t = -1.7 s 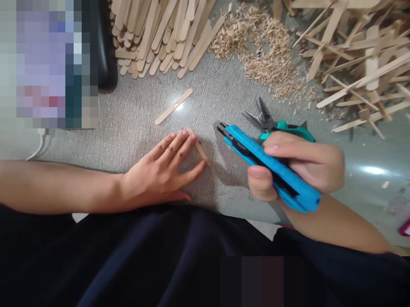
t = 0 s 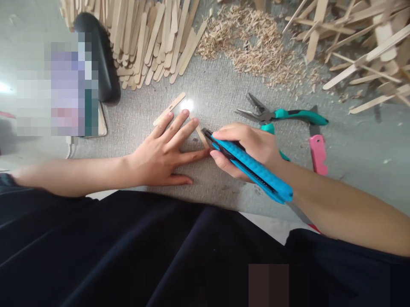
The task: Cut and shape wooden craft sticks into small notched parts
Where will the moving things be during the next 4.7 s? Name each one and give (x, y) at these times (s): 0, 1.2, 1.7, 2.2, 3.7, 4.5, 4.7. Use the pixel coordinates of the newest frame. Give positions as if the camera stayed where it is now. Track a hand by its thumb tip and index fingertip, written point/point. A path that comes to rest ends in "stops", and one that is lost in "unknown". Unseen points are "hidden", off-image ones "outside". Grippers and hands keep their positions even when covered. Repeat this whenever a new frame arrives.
blue utility knife: (251, 168) (252, 167) (245, 169) (242, 170) (236, 172) stops
left hand: (188, 180)/(211, 150) (195, 174)/(199, 147) (192, 183)/(211, 147) (193, 183)/(212, 150) (193, 183)/(207, 152) stops

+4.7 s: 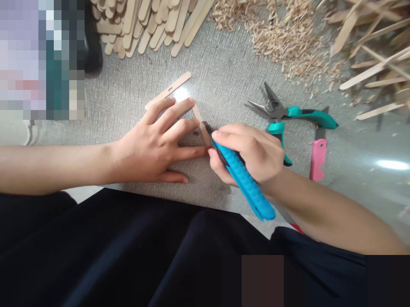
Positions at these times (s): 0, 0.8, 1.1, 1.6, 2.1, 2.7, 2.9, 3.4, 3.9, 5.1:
blue utility knife: (242, 175) (246, 177) (249, 175) (251, 172) (251, 173) (249, 178) (250, 178) (258, 178) (255, 173) (249, 176)
left hand: (186, 181)/(207, 148) (187, 181)/(211, 147) (188, 179)/(211, 146) (187, 179)/(212, 147) (188, 179)/(213, 145) (186, 177)/(212, 147) (187, 177)/(212, 146) (187, 179)/(216, 148) (188, 179)/(213, 146) (187, 181)/(210, 147)
right hand: (209, 149)/(207, 143) (210, 150)/(210, 141) (211, 149)/(214, 136) (210, 147)/(211, 136) (211, 146)/(211, 137) (212, 148)/(207, 141) (213, 149)/(209, 142) (215, 151)/(212, 138) (213, 148)/(213, 129) (210, 149)/(209, 142)

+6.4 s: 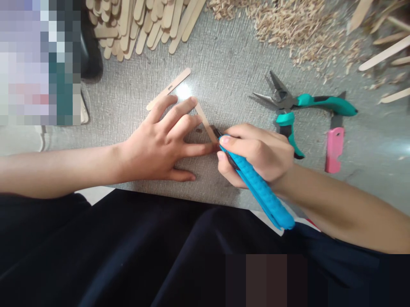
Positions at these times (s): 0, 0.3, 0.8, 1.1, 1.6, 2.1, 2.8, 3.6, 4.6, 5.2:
blue utility knife: (256, 182) (267, 181) (267, 173) (262, 175) (258, 177) (262, 178) (268, 176) (261, 181) (267, 176) (236, 180)
left hand: (194, 178)/(214, 141) (193, 179)/(217, 143) (191, 178)/(216, 142) (193, 178)/(213, 142) (192, 175)/(212, 142) (191, 174)/(214, 143) (188, 172)/(218, 139) (193, 176)/(221, 130) (192, 181)/(219, 133) (194, 183)/(214, 138)
right hand: (218, 152)/(216, 147) (220, 152)/(222, 141) (217, 149)/(216, 135) (218, 148)/(215, 135) (217, 150)/(216, 137) (219, 149)/(217, 143) (220, 149)/(218, 141) (216, 146)/(214, 138) (219, 142)/(220, 133) (211, 149)/(204, 149)

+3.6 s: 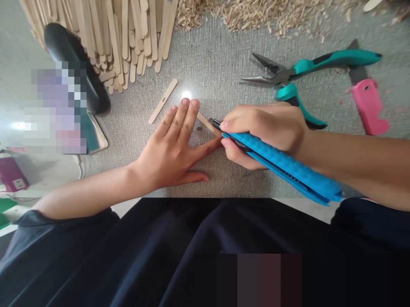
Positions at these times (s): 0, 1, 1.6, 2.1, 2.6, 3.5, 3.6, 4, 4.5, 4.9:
blue utility knife: (277, 164) (279, 157) (250, 169) (252, 170) (255, 170) (260, 166) (261, 166) (263, 168) (265, 170) (266, 170)
left hand: (208, 175)/(222, 124) (208, 180)/(222, 127) (210, 181)/(219, 133) (208, 176)/(215, 138) (210, 182)/(215, 137) (212, 184)/(217, 133) stops
right hand: (221, 140)/(216, 133) (221, 136)/(217, 127) (216, 144)/(210, 145) (222, 143)/(208, 146) (221, 148)/(208, 147) (224, 144)/(216, 144) stops

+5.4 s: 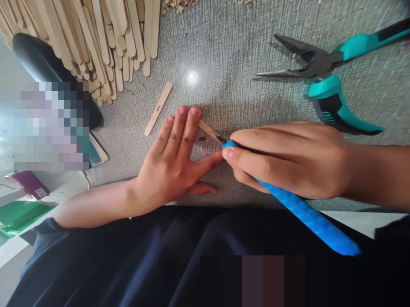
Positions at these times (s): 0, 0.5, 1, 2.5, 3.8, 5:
blue utility knife: (287, 198) (293, 200) (308, 189) (343, 182) (334, 178) (337, 182)
plain wooden craft stick: (210, 131) (211, 132) (212, 134) (211, 143) (211, 137) (210, 145)
left hand: (220, 193)/(226, 138) (219, 191)/(225, 136) (218, 190)/(228, 131) (216, 192)/(209, 173) (207, 170)/(203, 150) (206, 163)/(226, 124)
right hand: (236, 157)/(227, 161) (238, 156)/(230, 162) (233, 151)/(225, 151) (238, 158)/(232, 152) (234, 155)/(235, 149) (226, 166)/(217, 155)

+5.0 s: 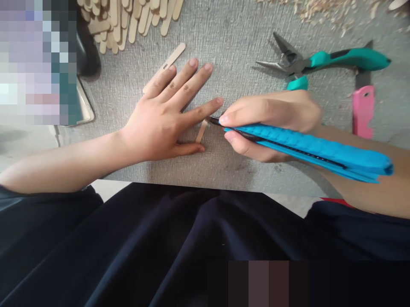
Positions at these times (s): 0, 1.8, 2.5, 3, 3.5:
blue utility knife: (302, 148) (278, 166) (277, 170) (283, 175) (270, 183)
left hand: (196, 145)/(223, 104) (194, 148)/(217, 100) (198, 149)/(225, 106) (202, 154)/(227, 106) (198, 150)/(226, 105)
right hand: (218, 142)/(212, 130) (217, 141)/(222, 149) (215, 146)/(224, 150) (224, 146)/(215, 156) (222, 154)/(217, 163)

